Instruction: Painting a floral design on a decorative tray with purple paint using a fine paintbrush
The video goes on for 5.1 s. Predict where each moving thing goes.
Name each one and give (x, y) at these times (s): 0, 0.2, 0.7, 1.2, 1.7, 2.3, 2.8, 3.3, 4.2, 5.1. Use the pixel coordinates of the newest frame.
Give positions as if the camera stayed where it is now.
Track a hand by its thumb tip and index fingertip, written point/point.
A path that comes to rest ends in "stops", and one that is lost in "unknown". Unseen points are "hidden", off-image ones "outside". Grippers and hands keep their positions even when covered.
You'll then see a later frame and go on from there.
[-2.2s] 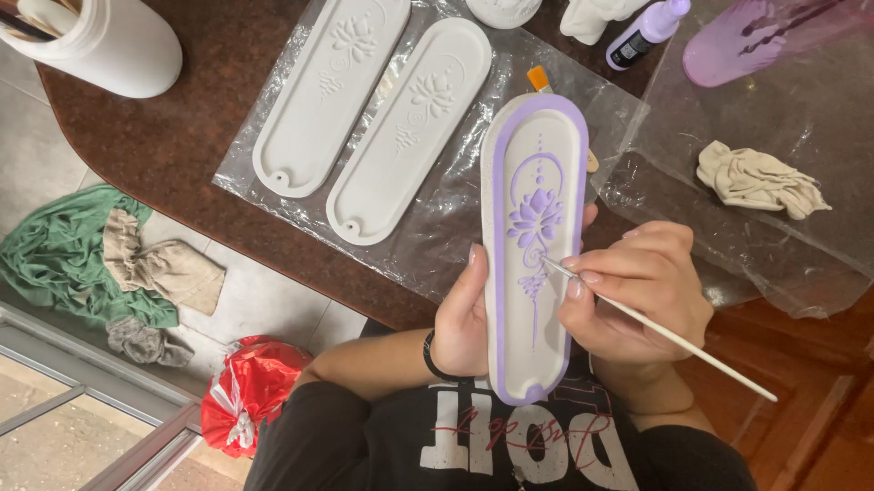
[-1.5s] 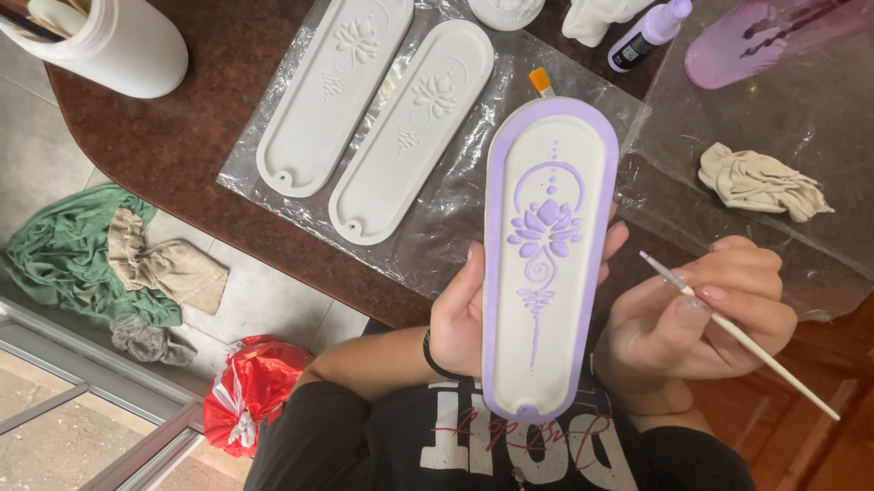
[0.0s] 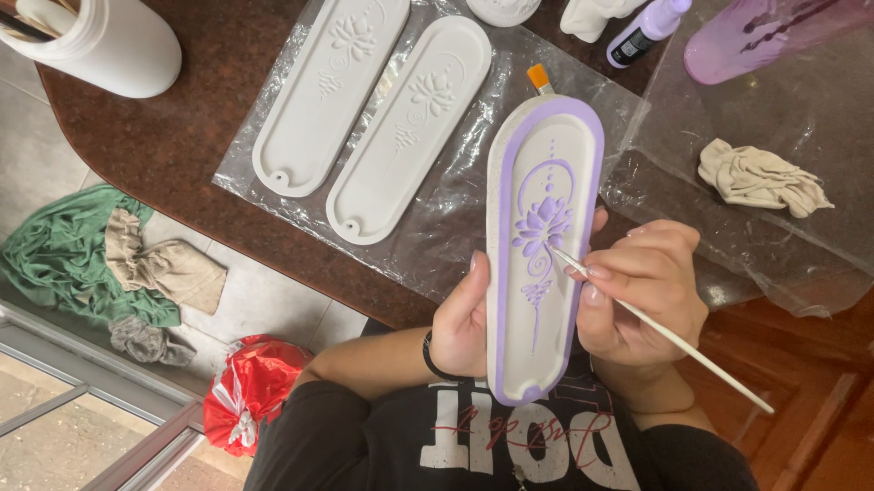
purple-painted oval tray: (544, 250) (543, 250) (543, 250) (543, 249) (536, 248) (535, 247) (534, 249) (537, 247) (535, 248) (377, 232)
fine white paintbrush: (661, 329) (661, 331) (670, 333) (679, 340) (689, 345) (664, 349) (698, 350) (658, 327) (649, 339) (591, 161)
left hand: (484, 249)/(580, 218) (484, 249)/(579, 214) (483, 252)/(575, 212) (484, 249)/(579, 215) (474, 249)/(563, 203) (476, 247)/(566, 206) (474, 248)/(560, 202) (481, 250)/(569, 207) (481, 250)/(572, 218) (315, 222)/(401, 161)
right hand: (595, 281)/(597, 278) (592, 282)/(593, 279) (598, 285)/(598, 282) (599, 293)/(600, 291) (607, 286)/(606, 289) (586, 289)/(590, 289) (611, 305)/(607, 300) (591, 281)/(591, 274) (570, 296)/(569, 290) (542, 172)/(557, 121)

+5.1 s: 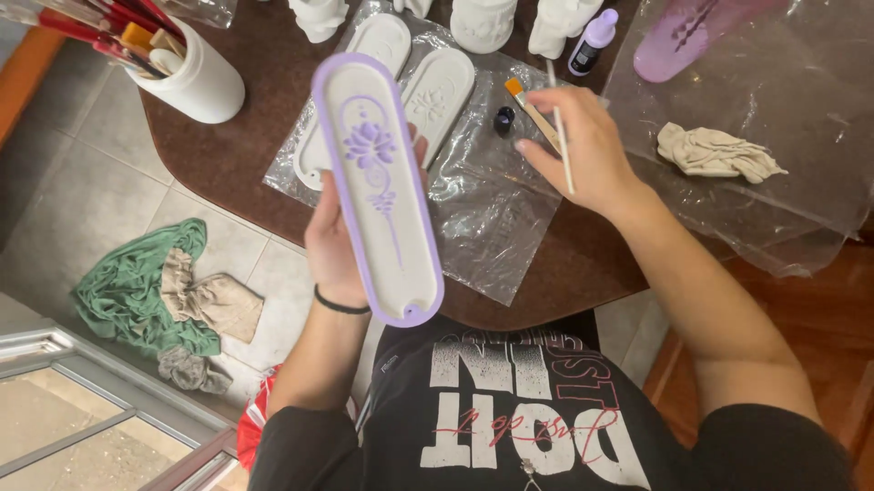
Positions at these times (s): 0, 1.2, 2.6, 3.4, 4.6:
purple-painted oval tray: (378, 188) (478, 183) (508, 171) stops
fine white paintbrush: (561, 130) (593, 88) (622, 43) (707, 310) (584, 183)
small purple paint bottle: (591, 44) (591, 44) (603, 49) (474, 259) (416, 252)
small black bottle cap: (504, 121) (564, 70) (580, 144) stops
left hand: (326, 169)/(395, 128) (418, 125)/(490, 143) (475, 211)/(482, 158) (488, 265)/(482, 232) (440, 259)/(416, 228)
right hand: (521, 144)/(528, 98) (554, 77)/(574, 44) (583, 62)/(636, 9) (645, 286)/(607, 271) (549, 207)/(549, 207)

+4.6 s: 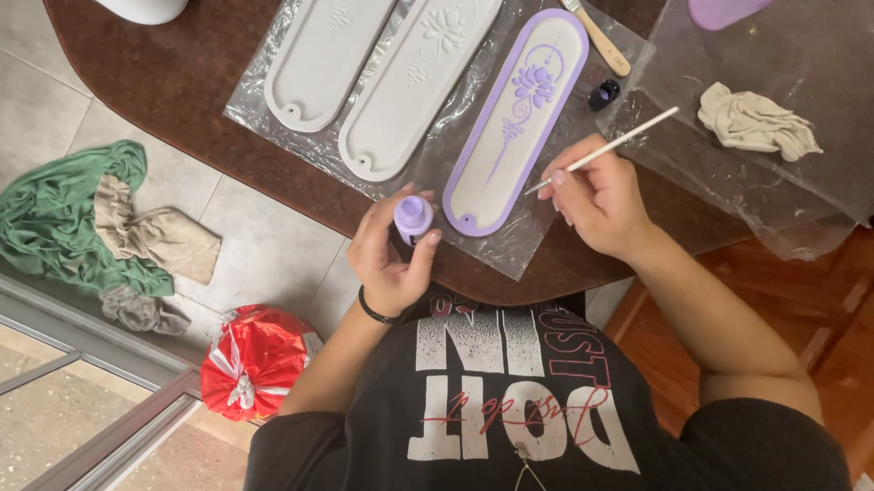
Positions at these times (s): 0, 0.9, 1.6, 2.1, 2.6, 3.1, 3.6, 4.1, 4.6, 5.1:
fine white paintbrush: (601, 150) (579, 166) (590, 157) (581, 139) (598, 131) (645, 244) (729, 170) (584, 145) stops
small purple paint bottle: (412, 222) (420, 224) (421, 226) (422, 226) (427, 226) (481, 228) (464, 221) (437, 227) stops
left hand: (437, 229)/(410, 191) (444, 229)/(419, 189) (444, 232)/(419, 190) (444, 231)/(419, 189) (449, 231)/(424, 191) (483, 232)/(478, 198) (470, 225)/(457, 195) (459, 231)/(429, 199) stops
right hand: (558, 173)/(557, 174) (536, 186)/(536, 185) (546, 174)/(548, 174) (544, 164)/(547, 173) (556, 147)/(558, 157) (552, 242)/(559, 228) (638, 172)/(635, 177) (540, 169)/(547, 175) (549, 158)/(554, 165) (546, 165)/(551, 170)

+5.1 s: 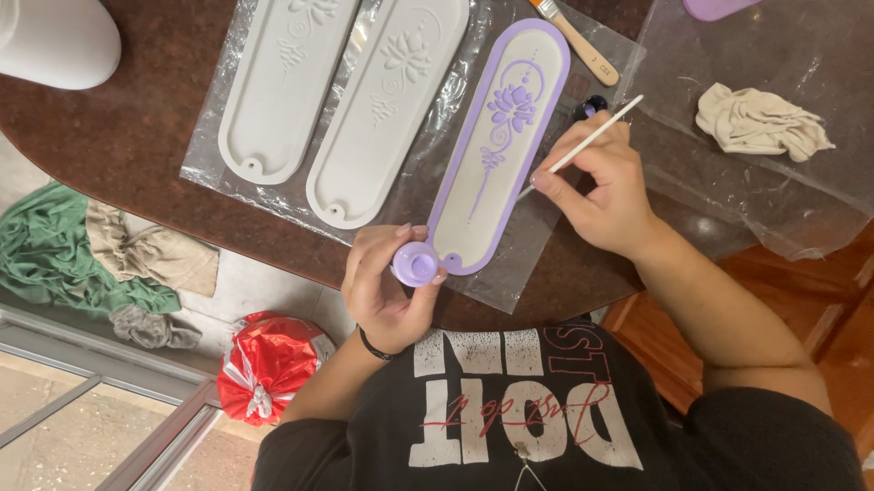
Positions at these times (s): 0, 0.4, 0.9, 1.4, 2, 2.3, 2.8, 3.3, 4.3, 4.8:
fine white paintbrush: (580, 146) (581, 153) (604, 130) (706, 225) (703, 264) (614, 136) (587, 147) (590, 134) (615, 180) (593, 207)
small purple paint bottle: (414, 267) (414, 268) (415, 267) (447, 242) (456, 242) (409, 235) (411, 238) (412, 239) (417, 242) (420, 243)
left hand: (439, 264)/(406, 231) (441, 264)/(408, 231) (441, 265)/(407, 230) (455, 249)/(438, 215) (461, 244)/(449, 213) (435, 229)/(402, 203) (440, 232)/(402, 203) (440, 233)/(405, 204) (442, 236)/(408, 207) (444, 238)/(413, 211)
right hand: (532, 173)/(538, 177) (532, 179)/(539, 182) (549, 151)/(554, 156) (602, 231)/(591, 221) (574, 250)/(579, 232) (562, 156)/(565, 161) (538, 163)/(541, 173) (541, 153)/(544, 161) (563, 174)/(560, 171) (552, 184)/(544, 182)

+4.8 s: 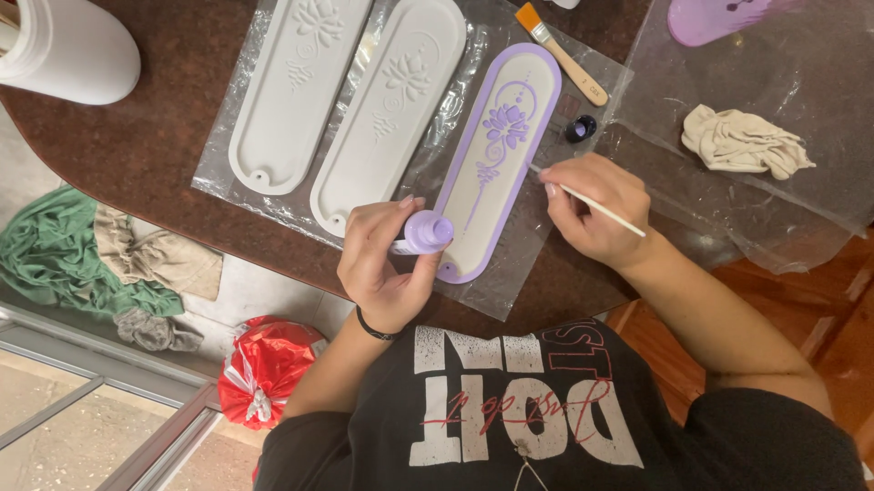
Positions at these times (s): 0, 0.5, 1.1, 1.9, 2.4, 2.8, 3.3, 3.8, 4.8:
fine white paintbrush: (587, 200) (616, 247) (677, 232) (596, 192) (597, 189) (595, 194) (594, 202) (594, 205) (585, 266)
small purple paint bottle: (419, 235) (442, 234) (438, 231) (425, 234) (425, 233) (425, 234) (427, 235) (426, 235) (445, 234)
left hand: (443, 230)/(413, 203) (444, 227)/(435, 209) (437, 223)/(431, 206) (435, 226)/(419, 208) (435, 224)/(419, 207) (435, 225)/(420, 206) (436, 225)/(420, 207) (435, 225)/(421, 208) (422, 230)/(439, 215)
right hand: (548, 179)/(540, 177) (530, 237)/(523, 233) (581, 223)/(574, 227) (557, 166)/(556, 168) (558, 165)/(556, 167) (553, 167)/(551, 171) (551, 178)/(547, 180) (549, 183)/(546, 189) (514, 251)/(519, 238)

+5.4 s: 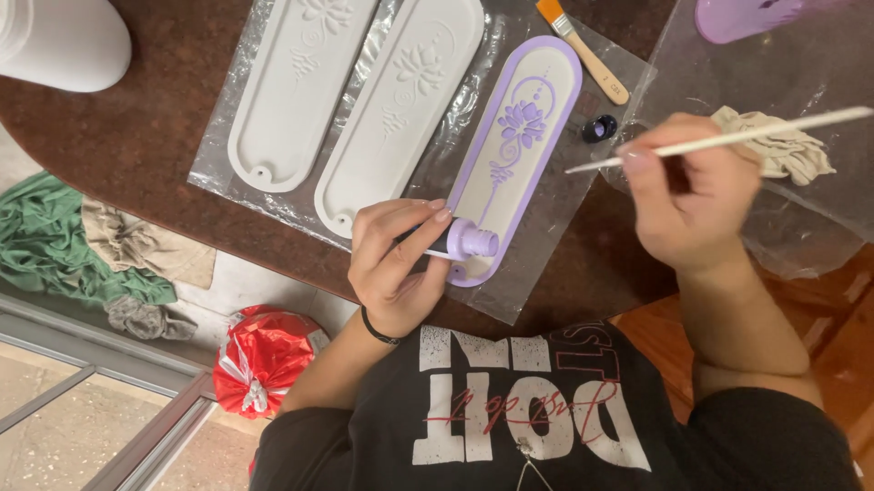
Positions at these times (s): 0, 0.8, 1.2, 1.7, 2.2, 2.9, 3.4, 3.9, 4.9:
fine white paintbrush: (718, 140) (636, 127) (618, 136) (641, 127) (655, 105) (637, 287) (648, 256) (689, 95) (671, 98)
left hand: (436, 233)/(446, 217) (450, 228)/(447, 218) (449, 227)/(447, 219) (450, 231)/(447, 220) (441, 231)/(444, 221) (429, 236)/(448, 220) (434, 236)/(447, 219) (449, 240)/(437, 220) (455, 234)/(440, 219)
right hand: (632, 151)/(628, 156) (581, 132)/(577, 143) (573, 144)/(573, 154) (587, 132)/(585, 144) (595, 113)/(595, 119) (556, 273)/(551, 249) (568, 245)/(566, 233) (639, 85)/(629, 87) (627, 91)/(615, 95)

